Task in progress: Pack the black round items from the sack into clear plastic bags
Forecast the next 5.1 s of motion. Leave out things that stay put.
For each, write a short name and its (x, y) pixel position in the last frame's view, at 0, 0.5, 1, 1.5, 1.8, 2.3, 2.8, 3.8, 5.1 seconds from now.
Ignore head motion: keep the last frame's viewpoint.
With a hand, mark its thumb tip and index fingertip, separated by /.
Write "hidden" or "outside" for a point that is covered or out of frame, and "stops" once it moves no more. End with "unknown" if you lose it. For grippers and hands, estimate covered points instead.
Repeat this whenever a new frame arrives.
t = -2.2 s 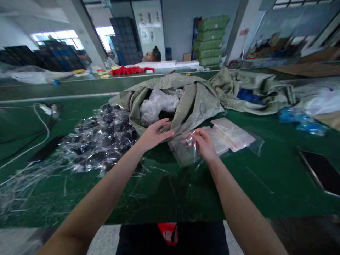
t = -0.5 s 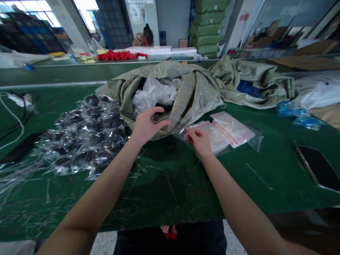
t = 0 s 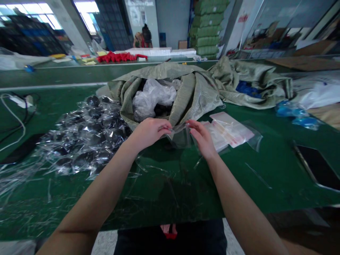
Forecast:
clear plastic bag: (180, 137) (180, 139) (180, 136) (165, 128) (158, 123) (159, 115) (161, 121) (156, 120) (152, 111)
left hand: (171, 131)/(171, 131) (187, 139)/(178, 133) (176, 130)/(174, 134) (165, 123)/(160, 124) (149, 112)/(148, 118) (151, 109)/(146, 115) (157, 112)/(150, 117) (146, 110)/(145, 117) (148, 116)/(149, 118)
right hand: (191, 129)/(189, 122) (187, 130)/(183, 131) (186, 133)/(187, 138) (168, 117)/(172, 124) (164, 116)/(167, 123) (165, 104)/(167, 102) (156, 122)/(153, 109) (165, 116)/(168, 122) (172, 147)/(171, 144)

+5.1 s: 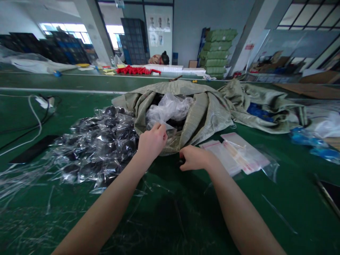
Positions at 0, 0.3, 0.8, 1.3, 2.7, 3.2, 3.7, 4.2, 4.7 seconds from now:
clear plastic bag: (167, 128) (167, 134) (169, 135) (173, 134) (176, 136) (179, 137) (178, 139) (177, 145) (174, 145)
black round item: (182, 160) (175, 134) (176, 138) (178, 133) (177, 131) (179, 131) (178, 139) (173, 148) (171, 150)
left hand: (163, 133)/(163, 134) (167, 135)/(166, 135) (167, 134)/(165, 136) (170, 134)/(167, 136) (170, 131)/(170, 134) (172, 133)/(172, 136) (169, 134)/(168, 139) (165, 137)/(165, 144) (161, 136)/(161, 143)
right hand: (183, 167)/(183, 164) (179, 136)/(176, 136) (177, 145)/(177, 135) (175, 137)/(179, 129) (183, 131)/(182, 124) (186, 129)/(184, 129) (189, 127)/(187, 130) (187, 133)/(185, 135) (183, 131)/(183, 134)

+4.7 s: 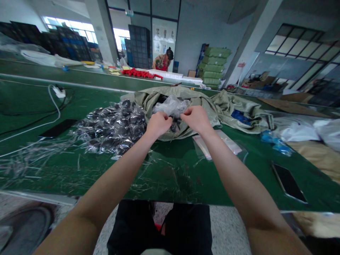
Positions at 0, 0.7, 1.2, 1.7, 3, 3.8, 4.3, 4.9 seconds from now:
clear plastic bag: (176, 125) (173, 131) (173, 136) (174, 138) (173, 147) (172, 147) (172, 148) (174, 144)
black round item: (174, 127) (172, 134) (171, 140) (173, 141) (172, 149) (171, 149) (172, 149) (173, 145)
left hand: (168, 118)/(168, 123) (170, 122)/(169, 127) (169, 130)/(168, 135) (168, 132)/(167, 137) (170, 142)/(170, 144) (169, 139)/(168, 142) (168, 143)/(169, 142) (168, 139)/(168, 142)
right hand: (182, 116)/(182, 118) (181, 118)/(180, 121) (178, 124)/(178, 126) (180, 124)/(180, 126) (177, 133)/(179, 136) (178, 145)/(178, 148) (179, 144)/(179, 146) (185, 141)/(184, 142)

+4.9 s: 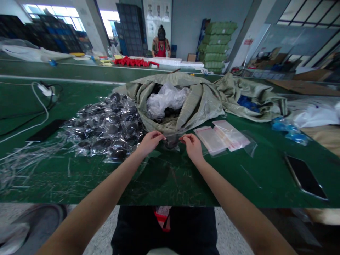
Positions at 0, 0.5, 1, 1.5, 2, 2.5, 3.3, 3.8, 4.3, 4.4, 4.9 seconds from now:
clear plastic bag: (172, 141) (172, 142) (174, 143) (177, 143) (179, 147) (179, 146) (179, 147) (179, 148) (180, 143) (180, 143) (176, 144)
black round item: (171, 142) (172, 144) (174, 145) (176, 146) (179, 151) (179, 149) (179, 150) (179, 150) (181, 145) (180, 146) (176, 146)
left hand: (165, 136)/(164, 139) (167, 135)/(166, 137) (167, 136)/(165, 140) (176, 136)/(176, 133) (184, 137)/(182, 137) (181, 134)/(180, 134) (183, 135)/(180, 137) (181, 135)/(181, 135) (161, 118)/(160, 117) (153, 116)/(151, 119) (172, 141)/(171, 142)

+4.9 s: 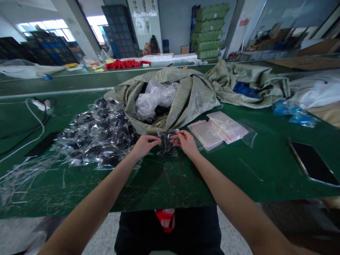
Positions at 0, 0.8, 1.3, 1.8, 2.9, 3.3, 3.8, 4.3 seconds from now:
left hand: (162, 141)/(162, 142) (158, 143)/(159, 141) (153, 137)/(154, 145) (158, 144)/(157, 148) (161, 147)/(161, 151) (161, 149)/(160, 152) (162, 148)/(160, 150) (161, 147)/(162, 146)
right hand: (177, 132)/(176, 134) (172, 139)/(172, 139) (173, 140)/(173, 140) (176, 134)/(176, 139) (172, 141)/(174, 142) (173, 142)/(175, 143) (171, 142)/(174, 143) (170, 143)/(171, 144)

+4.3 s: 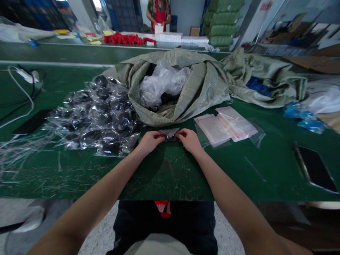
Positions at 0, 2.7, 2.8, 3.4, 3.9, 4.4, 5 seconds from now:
clear plastic bag: hidden (215, 127) (215, 127) (212, 126) (189, 124) (164, 119) (169, 124)
left hand: (166, 138)/(167, 137) (170, 102)/(167, 98) (170, 100)/(166, 99) (183, 142)/(185, 134) (190, 122)/(188, 122) (158, 116)/(153, 120) (166, 136)/(160, 127)
right hand: (176, 135)/(177, 137) (203, 128)/(204, 125) (206, 128)/(207, 127) (211, 123)/(209, 125) (194, 121)/(187, 120) (173, 120)/(171, 123) (178, 117)/(175, 125)

